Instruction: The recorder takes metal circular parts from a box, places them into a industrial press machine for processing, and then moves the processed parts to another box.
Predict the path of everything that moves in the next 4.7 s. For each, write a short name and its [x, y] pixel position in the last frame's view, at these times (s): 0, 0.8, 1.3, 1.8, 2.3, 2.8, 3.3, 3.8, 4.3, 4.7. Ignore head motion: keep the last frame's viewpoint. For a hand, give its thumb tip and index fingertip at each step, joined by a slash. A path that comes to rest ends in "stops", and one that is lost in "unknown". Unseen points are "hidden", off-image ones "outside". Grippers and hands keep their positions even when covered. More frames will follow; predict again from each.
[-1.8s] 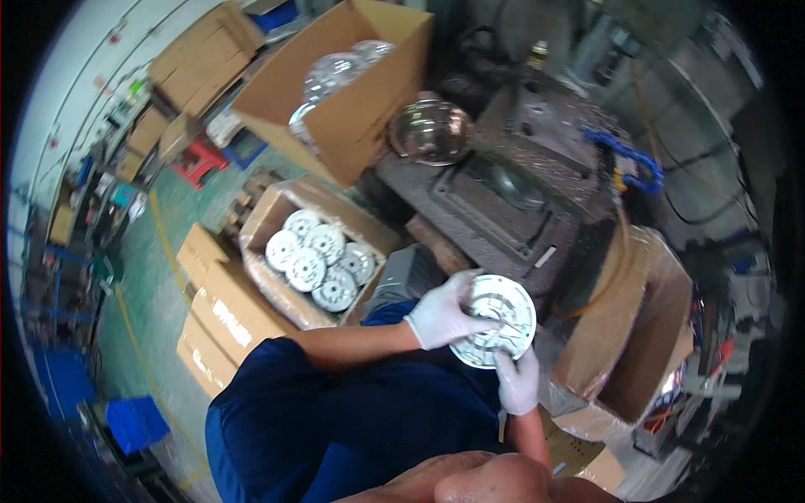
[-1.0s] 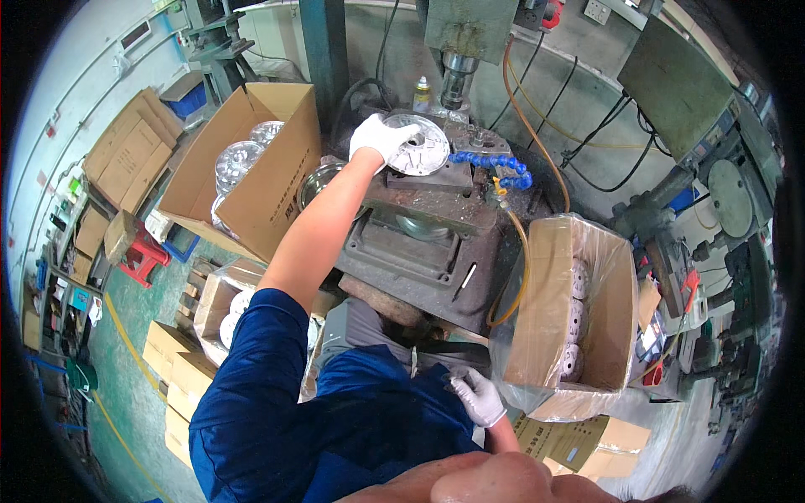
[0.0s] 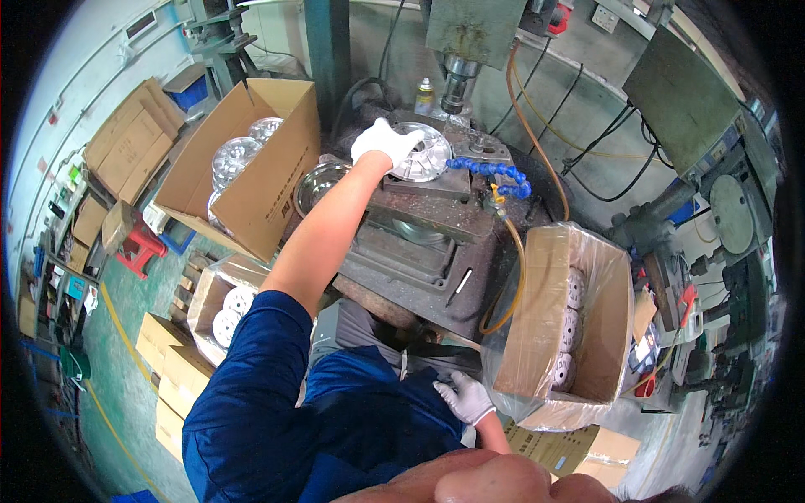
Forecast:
round silver metal disc: [418, 152] [419, 155] [415, 154] [417, 154] [419, 154] [419, 154] [419, 154] [417, 154] [400, 147] [361, 340]
right hand: [436, 386]/[447, 375] [441, 385]/[454, 373] [442, 387]/[457, 373] [433, 388]/[446, 377] [429, 390]/[440, 376] [430, 384]/[441, 370] [433, 387]/[444, 373] [437, 389]/[451, 375] [442, 393]/[457, 378] [429, 370]/[446, 337]

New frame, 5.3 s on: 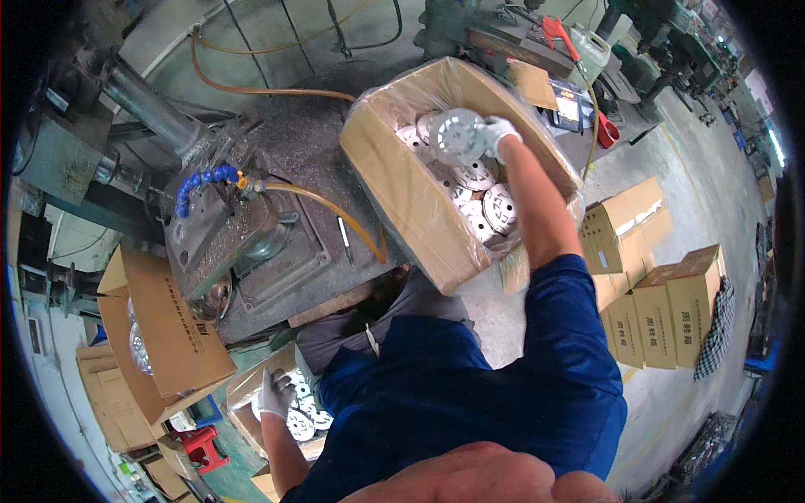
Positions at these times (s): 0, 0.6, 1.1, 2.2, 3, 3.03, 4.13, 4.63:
round silver metal disc: [457, 137] [437, 130] hidden hidden hidden hidden hidden hidden
round silver metal disc: hidden hidden [297, 422] [263, 401] [229, 295] [217, 287] [195, 213] [197, 209]
left hand: [262, 371]/[280, 373] [270, 427]/[286, 430] [293, 438]/[309, 437] [254, 422]/[253, 414] [217, 298]/[197, 294] [203, 287]/[184, 285] [182, 207]/[175, 225] [183, 206]/[177, 222]
right hand: [471, 126]/[476, 126] [420, 139]/[437, 131] [483, 82]/[476, 81] [334, 299]/[341, 303] [309, 336]/[295, 285] [317, 331]/[303, 283] [396, 304]/[391, 279] [386, 315]/[377, 291]

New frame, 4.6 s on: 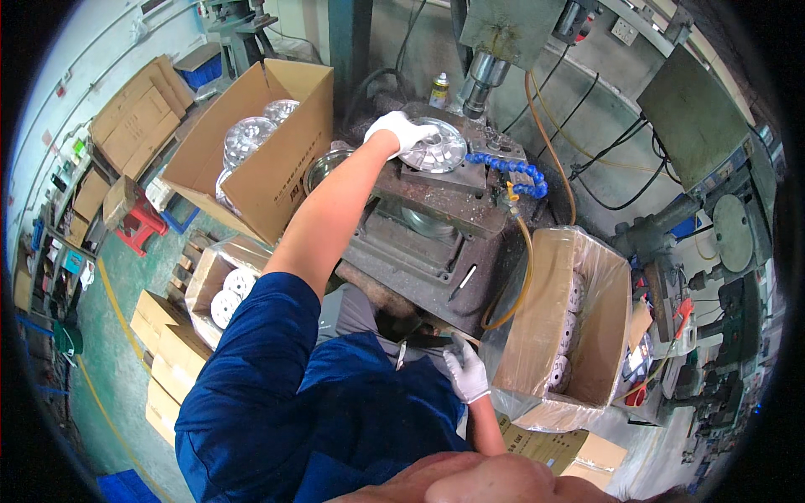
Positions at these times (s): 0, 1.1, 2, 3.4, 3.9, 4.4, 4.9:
round silver metal disc: [433, 146] [433, 145] [434, 144] [558, 325] [561, 328] hidden hidden
left hand: [435, 133]/[404, 128] [435, 133]/[404, 128] [432, 119]/[401, 115] [246, 289]/[252, 307] [247, 317]/[247, 330] [247, 342]/[246, 337] [230, 320]/[244, 321]
right hand: [446, 355]/[456, 335] [443, 362]/[455, 341] [452, 370]/[466, 348] [556, 320]/[558, 321] [548, 322]/[558, 311] [596, 310]/[596, 303] [499, 364]/[501, 355]

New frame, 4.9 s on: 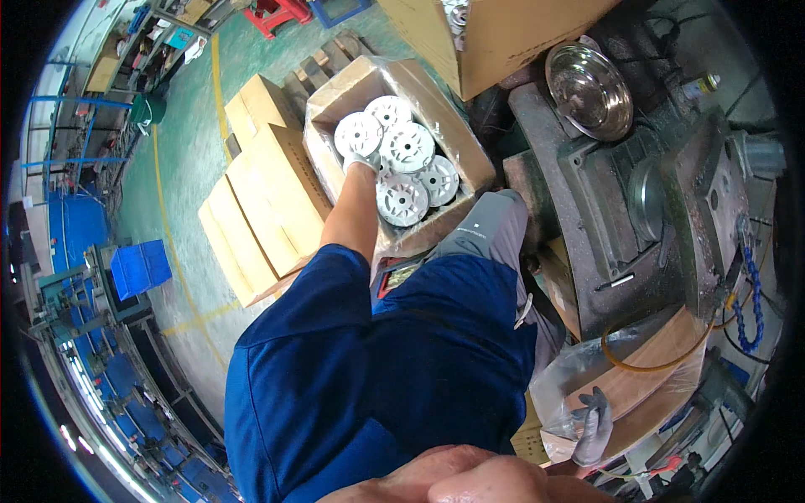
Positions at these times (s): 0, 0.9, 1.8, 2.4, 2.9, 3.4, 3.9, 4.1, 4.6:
round silver metal disc: [358, 135] [455, 161] [685, 180] [713, 166] stops
left hand: [352, 143]/[366, 149] [439, 183]/[440, 168] [710, 195]/[689, 127] [733, 176]/[699, 113] [725, 168]/[695, 113] stops
right hand: [596, 410]/[597, 392] [567, 327]/[570, 291] [588, 357]/[590, 327] [559, 367]/[558, 352] [558, 368]/[556, 355] [556, 355]/[555, 344] [546, 352]/[547, 341] [554, 351]/[556, 338] [550, 354]/[549, 345]

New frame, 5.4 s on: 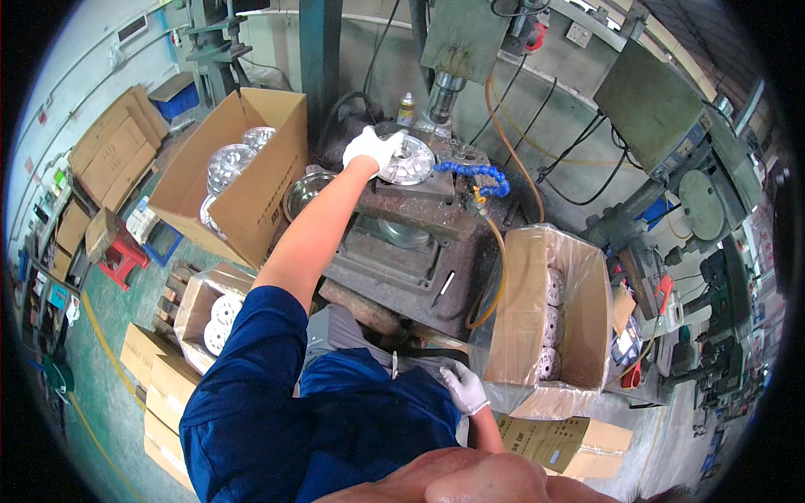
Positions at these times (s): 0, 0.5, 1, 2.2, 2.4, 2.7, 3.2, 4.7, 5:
round silver metal disc: [402, 160] [356, 171] [407, 360] hidden hidden hidden hidden hidden hidden
round silver metal disc: hidden hidden hidden hidden [253, 325] [253, 325] [256, 323] [384, 166] [402, 158]
left hand: [404, 138]/[369, 136] [335, 153]/[340, 156] [403, 338]/[409, 354] [246, 370]/[246, 357] [240, 351]/[240, 357] [230, 334]/[237, 344] [253, 325]/[253, 328] [390, 153]/[361, 141] [409, 143]/[374, 137]
right hand: [442, 372]/[442, 364] [448, 373]/[448, 365] [438, 363]/[437, 345] [543, 366]/[542, 355] [573, 349]/[574, 337] [585, 353]/[580, 348] [510, 341]/[513, 332] [422, 356]/[413, 346] [442, 375]/[434, 375]

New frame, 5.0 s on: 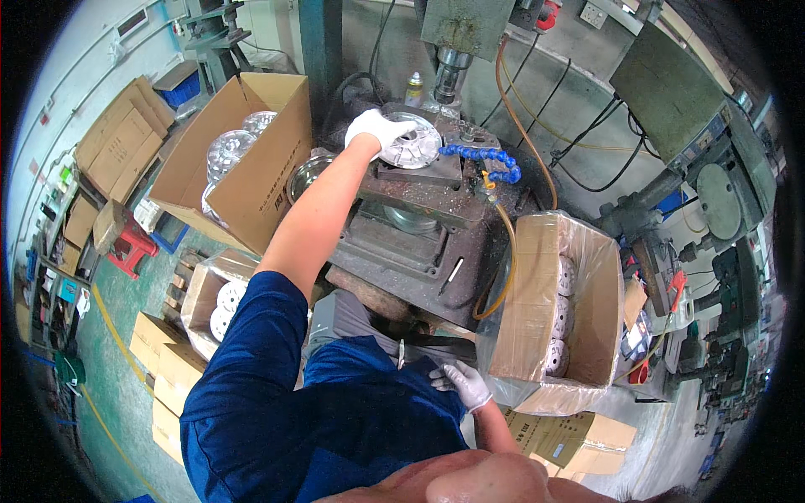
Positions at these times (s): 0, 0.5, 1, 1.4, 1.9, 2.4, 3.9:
round silver metal disc: [407, 141] [406, 143] [408, 144] [409, 143] [410, 143] [408, 144] [403, 347]
left hand: [414, 125]/[378, 119] [413, 131]/[380, 128] [413, 130]/[379, 130] [413, 130]/[379, 128] [413, 130]/[379, 129] [413, 130]/[380, 129] [395, 315]/[402, 331]
right hand: [446, 366]/[439, 366] [442, 361]/[440, 355] [437, 362]/[436, 360] [435, 368]/[438, 365] [439, 363]/[440, 360] [443, 363]/[446, 359] [430, 352]/[437, 330]

